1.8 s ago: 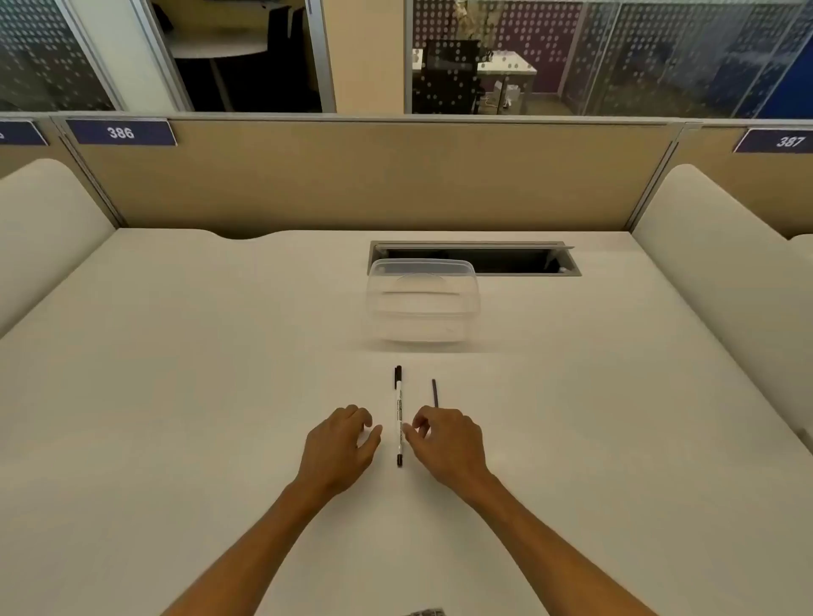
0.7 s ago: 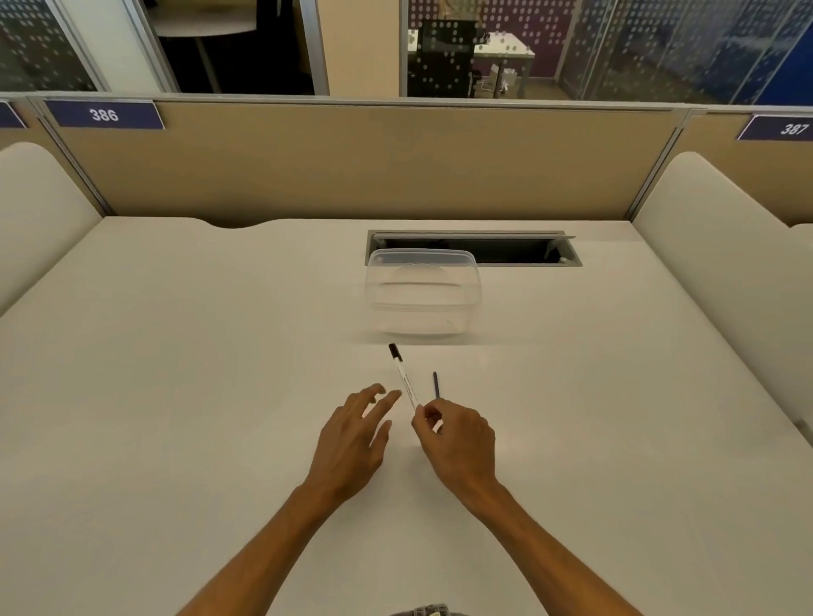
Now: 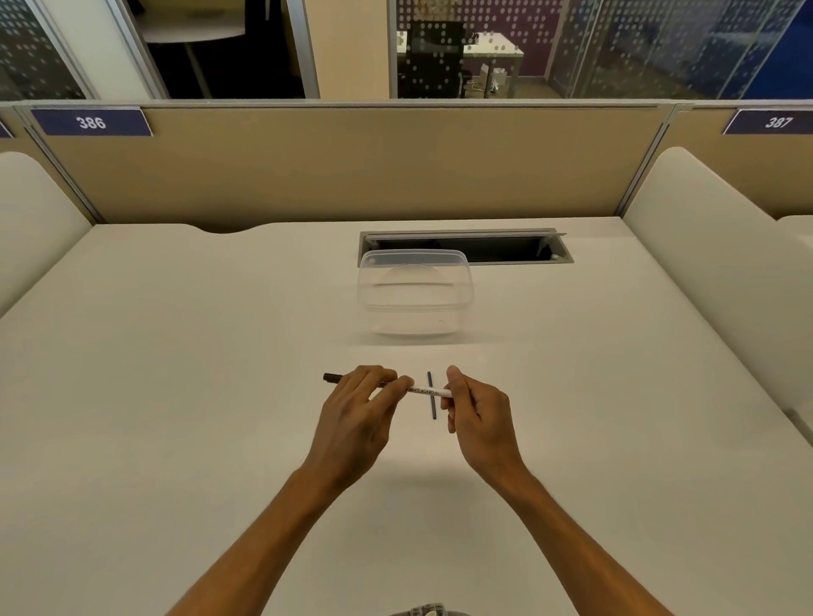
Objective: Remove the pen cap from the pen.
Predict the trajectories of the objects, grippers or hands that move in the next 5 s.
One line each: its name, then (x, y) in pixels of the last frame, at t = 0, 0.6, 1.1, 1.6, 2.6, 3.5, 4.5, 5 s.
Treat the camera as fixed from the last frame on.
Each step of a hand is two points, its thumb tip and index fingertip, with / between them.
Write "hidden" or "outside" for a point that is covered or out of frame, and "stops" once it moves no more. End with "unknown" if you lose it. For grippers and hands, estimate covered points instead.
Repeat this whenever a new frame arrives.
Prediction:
white pen barrel with black tip cap: (391, 386) (390, 397) (386, 388) (398, 379) (394, 374) (387, 357) (379, 368) (360, 343)
left hand: (396, 392)/(404, 379) (420, 394)/(410, 394) (421, 390)/(406, 385) (423, 366)/(420, 399) (418, 360)/(415, 390) (414, 349)/(404, 374) (407, 357)/(400, 385) (401, 363)/(383, 356)
right hand: (452, 368)/(441, 411) (455, 350)/(455, 415) (451, 341)/(461, 406) (461, 320)/(466, 384) (458, 315)/(463, 365) (447, 307)/(459, 369) (436, 319)/(451, 374) (441, 312)/(446, 366)

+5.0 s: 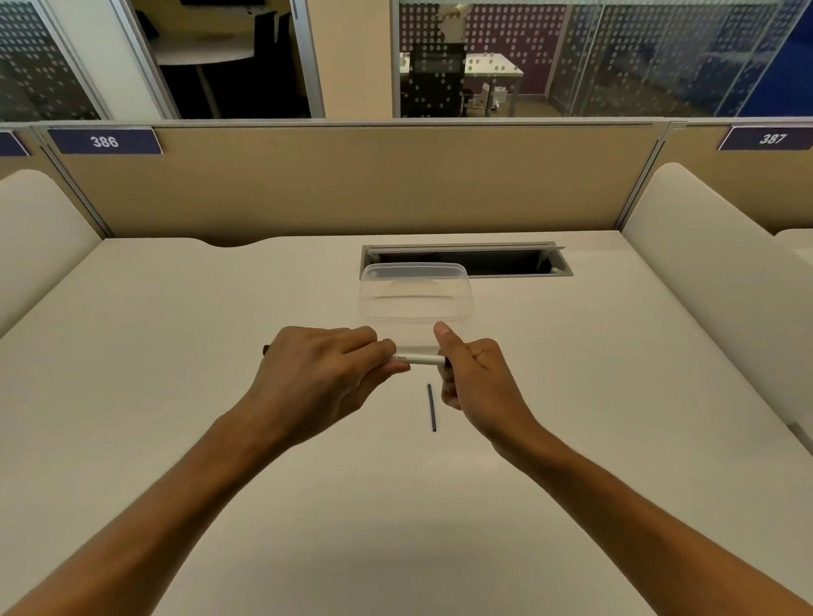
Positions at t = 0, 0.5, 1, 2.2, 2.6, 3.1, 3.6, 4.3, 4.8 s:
white pen barrel with black tip cap: (358, 354) (376, 373) (358, 346) (372, 356) (384, 389) (374, 354) (396, 377) (362, 365) (373, 388)
left hand: (398, 374)/(381, 367) (409, 363)/(396, 394) (402, 364)/(385, 358) (418, 371)/(399, 370) (421, 380)/(410, 415) (429, 368)/(409, 362) (443, 366)/(446, 394) (423, 369)/(416, 366) (415, 381)/(417, 410)
right hand: (438, 324)/(443, 377) (436, 321)/(456, 387) (441, 311)/(453, 370) (447, 319)/(457, 374) (448, 330)/(461, 374) (450, 319)/(462, 371) (455, 323)/(469, 383) (448, 340)/(450, 383) (442, 369)/(449, 376)

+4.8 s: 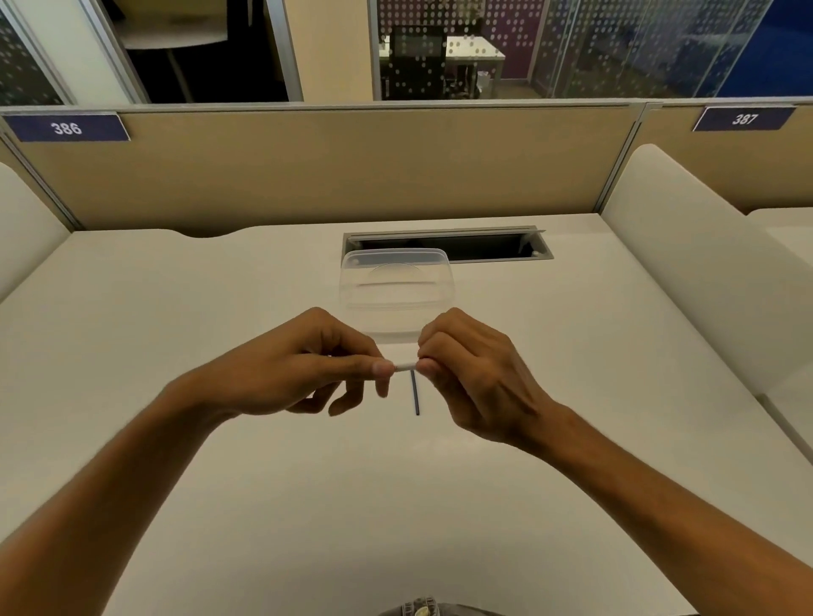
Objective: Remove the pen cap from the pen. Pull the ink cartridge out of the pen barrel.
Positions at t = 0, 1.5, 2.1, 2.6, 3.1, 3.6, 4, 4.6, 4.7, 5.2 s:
white pen barrel with black tip cap: (346, 370) (323, 341) (333, 354) (322, 342) (338, 362) (337, 350) (341, 355) (356, 346) (352, 346) (315, 344)
short black pen end cap: hidden hidden hidden (419, 348) hidden hidden hidden hidden hidden (414, 326)
left hand: (387, 360)/(390, 390) (405, 344)/(409, 343) (401, 352)/(406, 364) (398, 359)/(402, 345) (404, 353)/(411, 369) (419, 348)/(404, 347) (430, 346)/(429, 334) (429, 338)/(454, 355) (424, 334)/(447, 339) (408, 329)/(402, 343)
right hand: (415, 348)/(424, 356) (419, 331)/(413, 357) (413, 352)/(415, 362) (417, 328)/(423, 377) (413, 355)/(423, 363) (420, 305)/(419, 359) (425, 293)/(433, 358) (434, 293)/(425, 350) (425, 293)/(420, 348) (416, 320)/(417, 332)

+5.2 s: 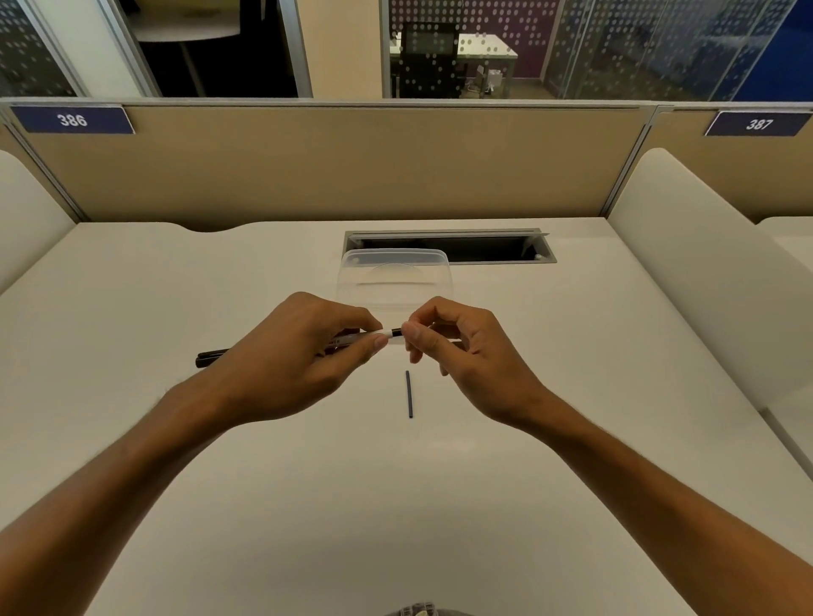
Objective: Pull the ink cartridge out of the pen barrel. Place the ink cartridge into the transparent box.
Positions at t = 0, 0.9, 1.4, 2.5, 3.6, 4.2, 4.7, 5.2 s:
white pen barrel with black tip cap: (300, 347) (294, 348) (294, 347) (293, 353) (255, 370) (256, 372) (265, 380) (290, 377)
short black pen end cap: (401, 331) (400, 337) (402, 340) (406, 350) (362, 388) (355, 389) stops
left hand: (393, 335)/(390, 348) (388, 344)/(385, 349) (389, 349)/(383, 353) (382, 354)/(382, 355) (324, 357)/(326, 365) (325, 361)/(326, 369) (329, 371)/(320, 385) (317, 370)/(328, 372)
right hand: (404, 325)/(404, 337) (407, 327)/(402, 332) (409, 328)/(401, 342) (411, 354)/(410, 345) (372, 388)/(375, 390) (365, 393)/(377, 402) (353, 358)/(347, 360) (368, 360)/(361, 359)

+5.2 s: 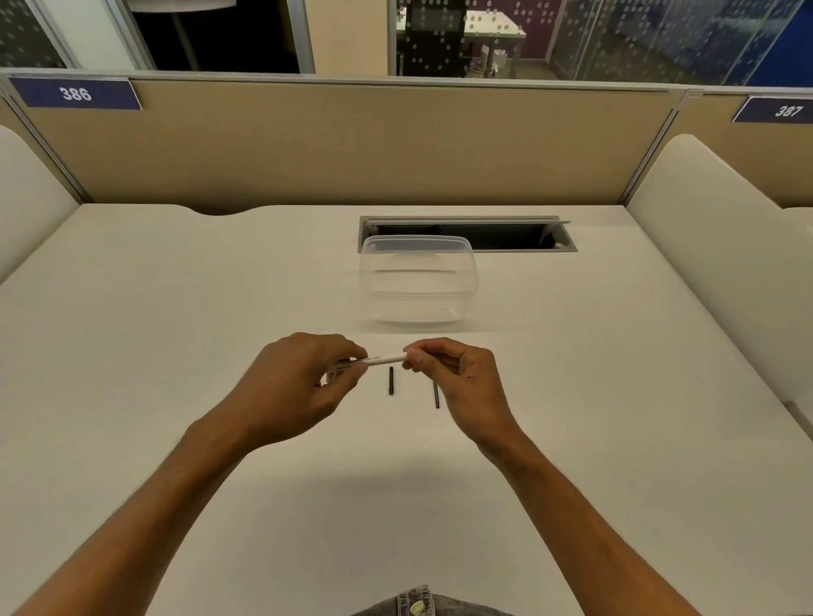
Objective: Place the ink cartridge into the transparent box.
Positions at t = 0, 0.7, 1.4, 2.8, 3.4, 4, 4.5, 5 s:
white pen barrel with black tip cap: (333, 368) (358, 378) (416, 364) (370, 387) (367, 358) (374, 346) (367, 398) (347, 441)
blue ink cartridge: hidden hidden hidden (373, 438) (369, 426) (371, 416) stops
left hand: (364, 362)/(369, 364) (367, 373)/(371, 380) (341, 429)/(326, 397) (338, 434)/(326, 393) (337, 433)/(325, 393) (337, 434)/(326, 393) (334, 432)/(319, 401) (345, 453)/(350, 432)
right hand: (411, 351)/(405, 351) (399, 379)/(396, 371) (421, 379)/(410, 380) (370, 408)/(371, 400) (366, 382)/(368, 376) (367, 370)/(372, 365) (382, 418)/(386, 415) (358, 447)/(364, 436)

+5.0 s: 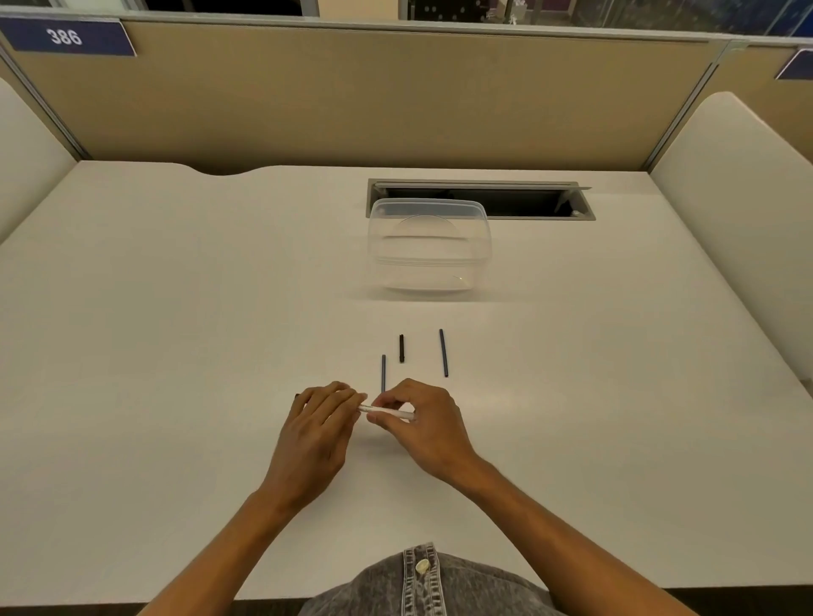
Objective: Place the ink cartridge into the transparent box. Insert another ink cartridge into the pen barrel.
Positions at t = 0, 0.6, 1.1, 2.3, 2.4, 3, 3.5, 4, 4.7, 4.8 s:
white pen barrel with black tip cap: (356, 406) (317, 401) (320, 395) (344, 375) (344, 374) (348, 375) (353, 374) (358, 369) stops
blue ink cartridge: (384, 378) (382, 381) (379, 330) (401, 263) stops
left hand: (354, 418)/(359, 398) (309, 409)/(320, 394) (315, 402)/(325, 388) (341, 379)/(345, 368) (343, 379)/(347, 368) (352, 379)/(354, 378) (358, 375)/(360, 377) (363, 372)/(366, 374) stops
right hand: (367, 413)/(373, 403) (379, 375)/(392, 384) (390, 335)/(394, 338) (459, 280)/(458, 277) (459, 313)/(461, 310) (446, 350)/(450, 360) (460, 357)/(459, 358) (460, 353)/(455, 349) stops

